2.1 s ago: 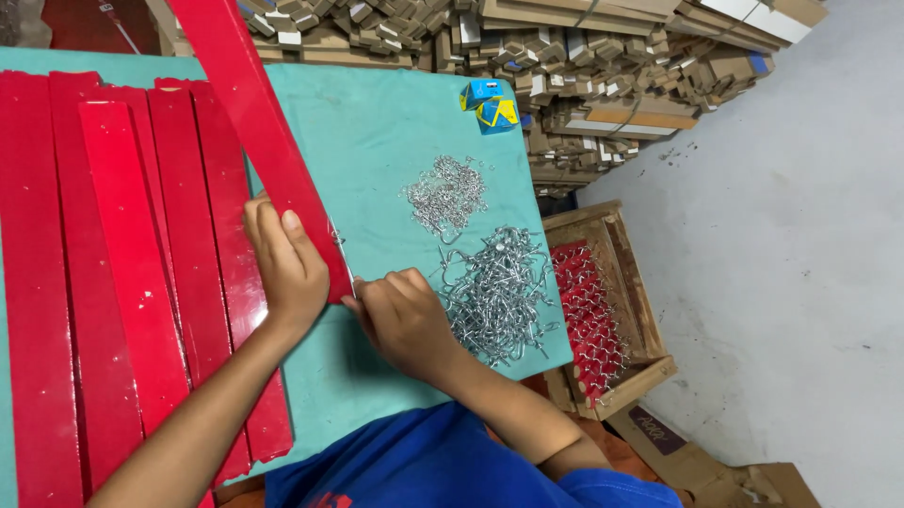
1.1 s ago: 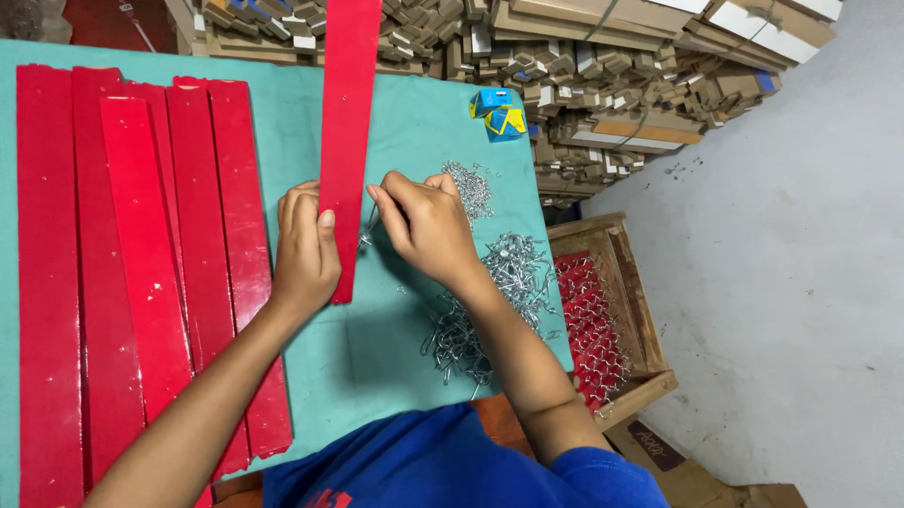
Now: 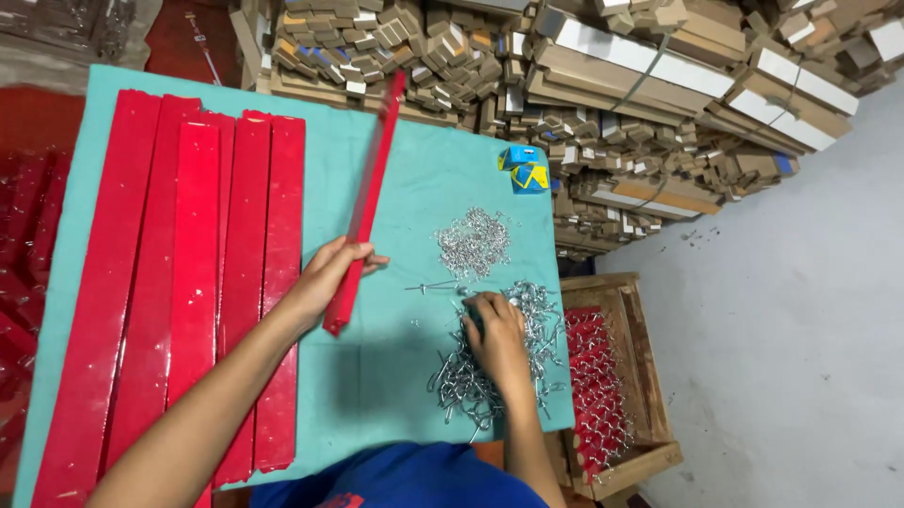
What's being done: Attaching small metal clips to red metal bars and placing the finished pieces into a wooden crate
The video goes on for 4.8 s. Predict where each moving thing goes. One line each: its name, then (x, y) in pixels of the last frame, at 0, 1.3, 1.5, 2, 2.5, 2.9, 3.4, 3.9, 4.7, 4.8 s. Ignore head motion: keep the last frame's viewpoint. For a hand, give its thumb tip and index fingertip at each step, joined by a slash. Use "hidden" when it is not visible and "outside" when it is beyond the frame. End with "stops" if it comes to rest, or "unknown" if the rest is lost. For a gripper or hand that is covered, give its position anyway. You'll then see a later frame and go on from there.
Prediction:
red bar: (367, 202) (384, 215) (383, 218) (383, 224) (390, 222) stops
metal hook clip: hidden (466, 285) (436, 290) (419, 277) (406, 317) (405, 334) (399, 339) (394, 342) (380, 350) (383, 348)
left hand: (372, 244)/(370, 256) (378, 282)/(361, 244) (374, 311)/(356, 248) (362, 365)/(383, 250) (347, 384)/(387, 264) stops
right hand: (465, 322)/(466, 305) (454, 298)/(459, 288) (427, 297)/(428, 288) (413, 276)/(420, 253) (407, 317)/(387, 316) (393, 337)/(382, 330) (397, 338)/(388, 343) (388, 340)/(383, 340) (379, 350)/(371, 346) (378, 350)/(372, 344)

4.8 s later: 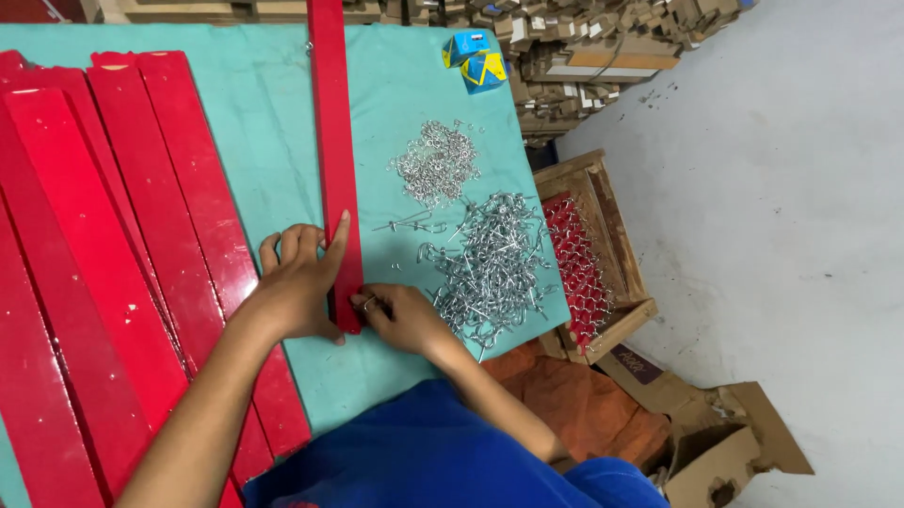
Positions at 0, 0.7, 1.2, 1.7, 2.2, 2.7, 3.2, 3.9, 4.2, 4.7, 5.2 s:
red bar: (336, 159) (333, 174) (334, 175) (335, 177) (333, 177) (332, 176) (331, 179) (335, 196) (341, 202) stops
metal hook clip: (367, 303) (365, 336) stops
metal hook clip: hidden hidden (375, 264) (373, 236) (371, 238) (369, 240) (350, 243) (361, 261) stops
metal hook clip: hidden hidden hidden hidden hidden hidden hidden hidden hidden (472, 186) (407, 177)
left hand: (339, 348)/(343, 220) (348, 352)/(334, 220) (351, 340)/(352, 239) (357, 324)/(348, 234) (349, 325)/(340, 228) (348, 324)/(340, 226) (338, 317)/(326, 214) (345, 321)/(322, 209) (349, 325)/(340, 219) (355, 303)/(341, 211) (368, 320)/(333, 208)
right hand: (363, 308)/(354, 302) (421, 231)/(430, 226) (382, 241)/(379, 238) (365, 252)/(361, 229) (360, 242)/(358, 234) (368, 245)/(361, 240) (354, 242)/(344, 244) (372, 272)/(376, 212) (461, 214)/(467, 195) (471, 162)/(474, 163) (408, 151)/(409, 147)

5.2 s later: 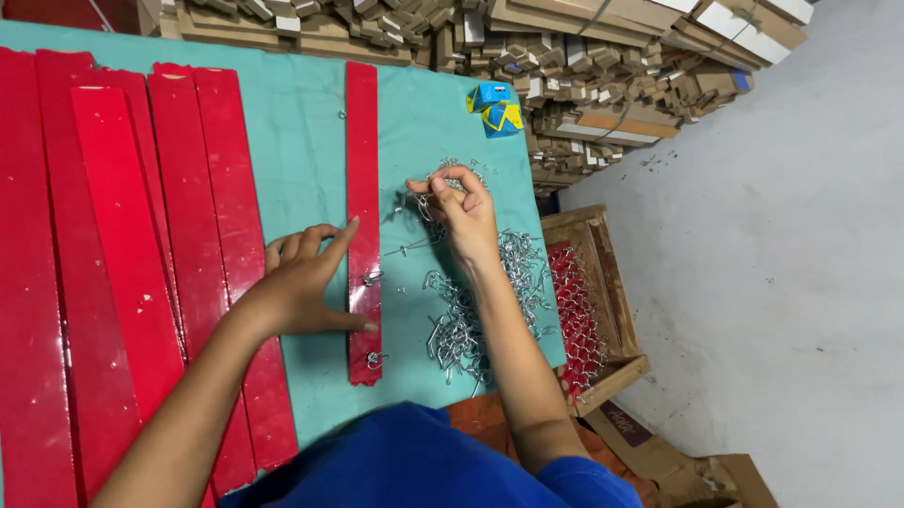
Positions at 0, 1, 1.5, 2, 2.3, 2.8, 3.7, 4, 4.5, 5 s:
red bar: (363, 222) (363, 222) (363, 222) (363, 222) (363, 222) (363, 222) (363, 222) (363, 222) (355, 268) (355, 262)
metal hook clip: (429, 202) (407, 186) (380, 210) (381, 205) (370, 204) (366, 219) (358, 247) (365, 252) stops
metal hook clip: (400, 205) (359, 236) (341, 220) (340, 218) (341, 218) (337, 214) (337, 219) (353, 225) (362, 205) (369, 177)
left hand: (375, 334)/(355, 223) (361, 246)/(366, 243) (339, 228)/(344, 231) (338, 227)/(344, 227) (338, 227)/(343, 230) (332, 223)/(338, 221) (325, 214)/(348, 200) (347, 228)/(338, 181) (363, 242)/(344, 179) (366, 252)/(340, 210)
right hand: (433, 177)/(434, 174) (399, 187)/(401, 163) (385, 207)/(383, 207) (383, 204)/(387, 200) (381, 211)/(370, 207) (381, 208)/(358, 202) (361, 267)/(355, 249) (364, 258)/(347, 210) (365, 207)/(365, 197) (376, 178)/(373, 172)

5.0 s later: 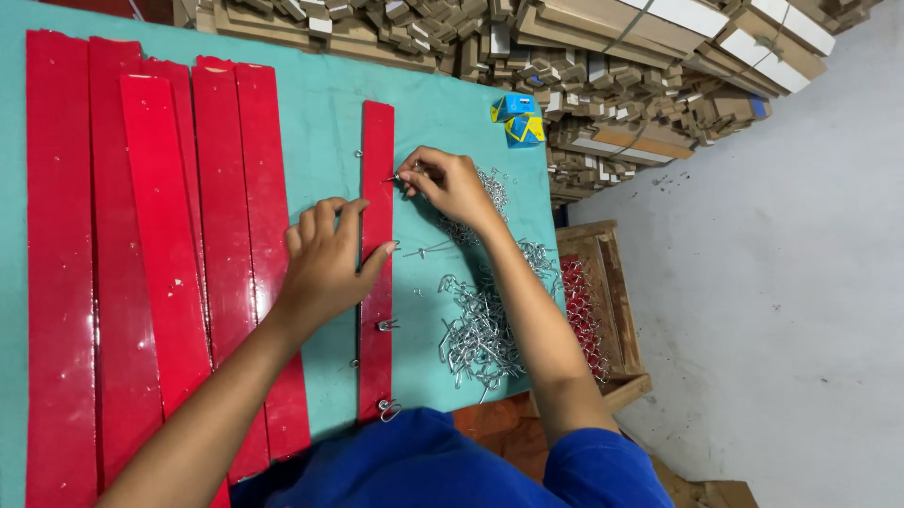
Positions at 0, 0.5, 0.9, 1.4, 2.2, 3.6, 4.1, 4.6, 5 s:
metal hook clip: (388, 409) (388, 409) (388, 409) (388, 409) (388, 409) (388, 409) (388, 409) (385, 418) (390, 433)
metal hook clip: (387, 325) (387, 325) (387, 325) (387, 325) (387, 325) (387, 325) (387, 325) (385, 335) (391, 350)
metal hook clip: (394, 246) (394, 246) (394, 246) (394, 246) (394, 246) (394, 246) (394, 246) (393, 253) (401, 265)
metal hook clip: hidden hidden hidden hidden (415, 141) (395, 117) (387, 119) (385, 121) (397, 108)
left hand: (388, 250)/(366, 208) (386, 250)/(359, 213) (386, 252)/(360, 213) (385, 251)/(365, 216) (385, 253)/(364, 223) (386, 252)/(360, 225) (385, 253)/(360, 226) (388, 263)/(346, 219) (395, 265)/(365, 214)
right hand: (402, 179)/(400, 173) (385, 180)/(385, 177) (384, 180)/(381, 174) (457, 279)/(450, 261) (418, 136)/(419, 124) (403, 115)/(403, 110) (388, 123)/(386, 116) (389, 105)/(394, 117) (401, 95)/(421, 70)

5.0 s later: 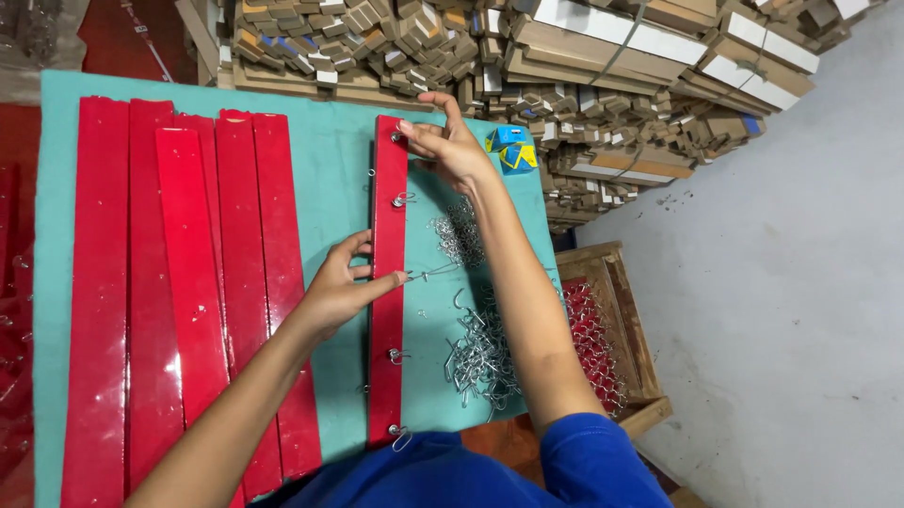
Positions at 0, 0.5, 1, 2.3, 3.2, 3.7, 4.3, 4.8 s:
red bar: (387, 278) (399, 274) (506, 251) (612, 274) (575, 269) stops
metal hook clip: (400, 436) (403, 441) (426, 384) hidden hidden hidden hidden hidden
metal hook clip: (398, 356) (407, 362) (479, 323) hidden hidden hidden hidden hidden
metal hook clip: (405, 275) (421, 281) (531, 264) hidden hidden hidden hidden hidden
metal hook clip: (404, 199) (422, 199) (578, 207) hidden hidden hidden hidden hidden
metal hook clip: (398, 137) (427, 125) (606, 159) (665, 262) hidden hidden hidden hidden
left hand: (400, 278)/(373, 233) (408, 285)/(388, 230) (456, 365)/(457, 277) (589, 284)/(576, 274) (568, 276)/(552, 269) (562, 280)/(552, 273) stops
right hand: (402, 125)/(420, 103) (421, 192)/(415, 187) (568, 195)/(554, 196) (615, 292)/(609, 293) (570, 288)/(570, 282) (570, 291)/(569, 283) (576, 285)/(576, 278) (569, 291)/(574, 280)

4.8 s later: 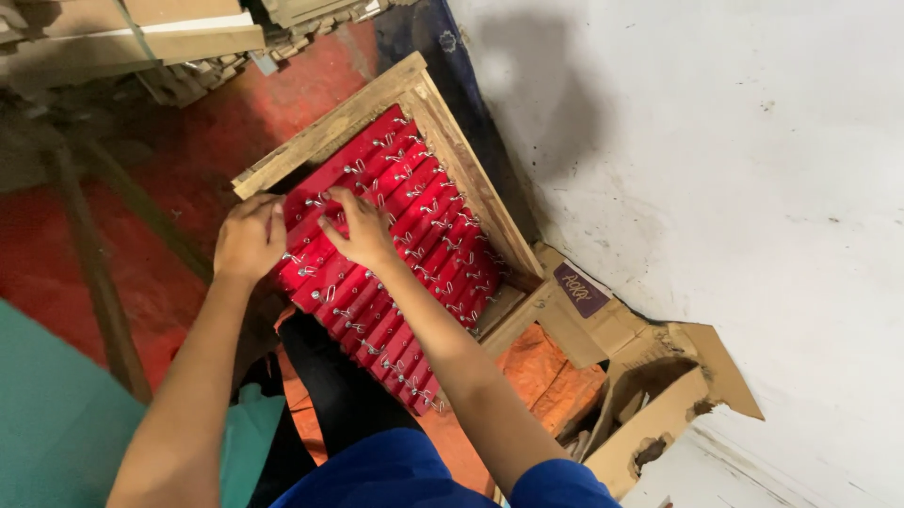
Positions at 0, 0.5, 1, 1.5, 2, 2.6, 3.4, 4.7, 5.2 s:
red bar: (332, 172) (336, 170) (333, 176) (314, 189) (314, 189) hidden hidden hidden hidden
left hand: (282, 207)/(285, 198) (288, 207)/(291, 199) (307, 226)/(291, 188) (337, 251)/(327, 216) outside unknown
right hand: (319, 221)/(326, 191) (315, 230)/(322, 198) (318, 228)/(328, 189) (320, 266)/(319, 234) (16, 461)/outside outside outside outside outside

